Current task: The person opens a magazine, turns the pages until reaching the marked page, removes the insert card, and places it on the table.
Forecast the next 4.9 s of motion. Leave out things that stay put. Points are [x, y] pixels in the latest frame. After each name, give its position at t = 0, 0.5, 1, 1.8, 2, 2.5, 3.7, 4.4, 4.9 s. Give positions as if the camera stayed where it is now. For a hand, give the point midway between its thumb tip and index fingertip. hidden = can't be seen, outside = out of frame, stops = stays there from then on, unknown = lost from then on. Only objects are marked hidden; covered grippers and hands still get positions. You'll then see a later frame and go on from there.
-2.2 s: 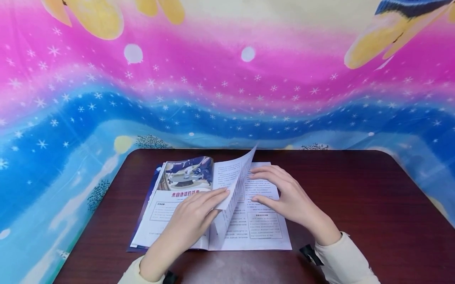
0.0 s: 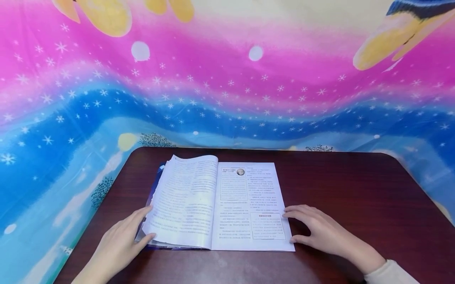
left hand: [155, 222] [152, 231] [154, 235] [150, 235] [150, 235] [150, 235] [201, 191] [248, 207] [247, 207]
right hand: [289, 230] [289, 233] [289, 234] [288, 233] [287, 230] [283, 224] [269, 201] [255, 199] [252, 197]

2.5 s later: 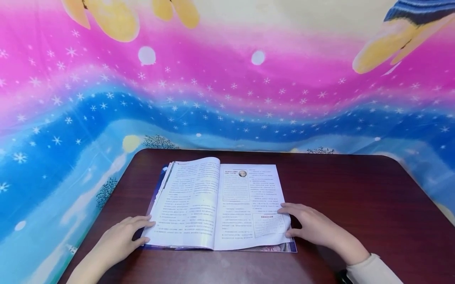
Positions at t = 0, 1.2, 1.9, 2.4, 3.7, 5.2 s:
left hand: [154, 235] [204, 191] [250, 207] [250, 206] [189, 200] [154, 226]
right hand: [285, 224] [271, 201] [257, 199] [255, 197] [265, 194] [293, 212]

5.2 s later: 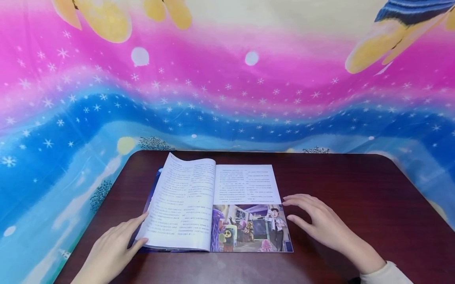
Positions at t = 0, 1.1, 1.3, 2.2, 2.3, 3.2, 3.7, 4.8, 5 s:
left hand: [149, 228] [148, 235] [149, 236] [151, 238] [151, 239] [151, 239] [151, 238] [185, 218] [201, 214]
right hand: [288, 211] [287, 232] [286, 233] [284, 232] [284, 231] [281, 215] [273, 207] [251, 197] [246, 195]

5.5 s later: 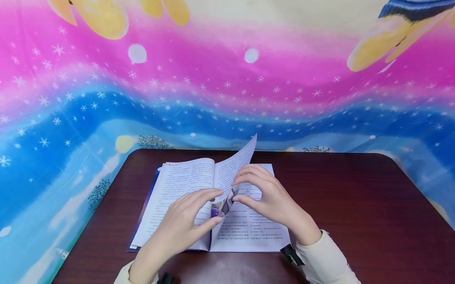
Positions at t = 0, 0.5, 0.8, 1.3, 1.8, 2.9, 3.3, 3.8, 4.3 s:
left hand: [225, 207] [231, 203] [227, 203] [207, 202] [181, 204] [152, 215] [149, 228] [150, 232] [151, 234]
right hand: [235, 193] [233, 194] [234, 193] [244, 196] [258, 202] [279, 216] [282, 224] [286, 232] [286, 236]

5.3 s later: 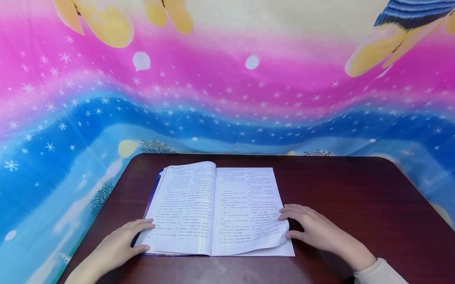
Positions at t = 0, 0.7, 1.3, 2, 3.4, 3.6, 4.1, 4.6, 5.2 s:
left hand: [154, 240] [155, 239] [157, 225] [183, 213] [220, 204] [216, 203] [206, 202] [184, 203] [162, 217]
right hand: [285, 230] [278, 217] [266, 206] [254, 199] [227, 193] [226, 194] [231, 191] [243, 198] [261, 210]

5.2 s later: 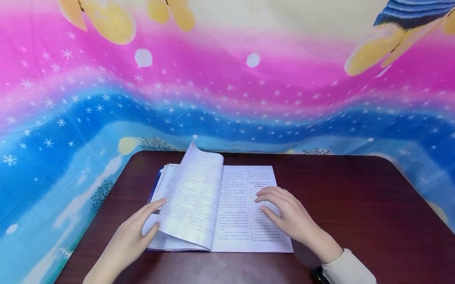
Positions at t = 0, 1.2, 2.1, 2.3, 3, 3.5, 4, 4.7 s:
left hand: [163, 213] [154, 228] [155, 233] [155, 234] [156, 233] [178, 221] [212, 214] [241, 210]
right hand: [261, 207] [285, 224] [287, 234] [286, 233] [282, 220] [275, 214] [268, 206] [251, 198]

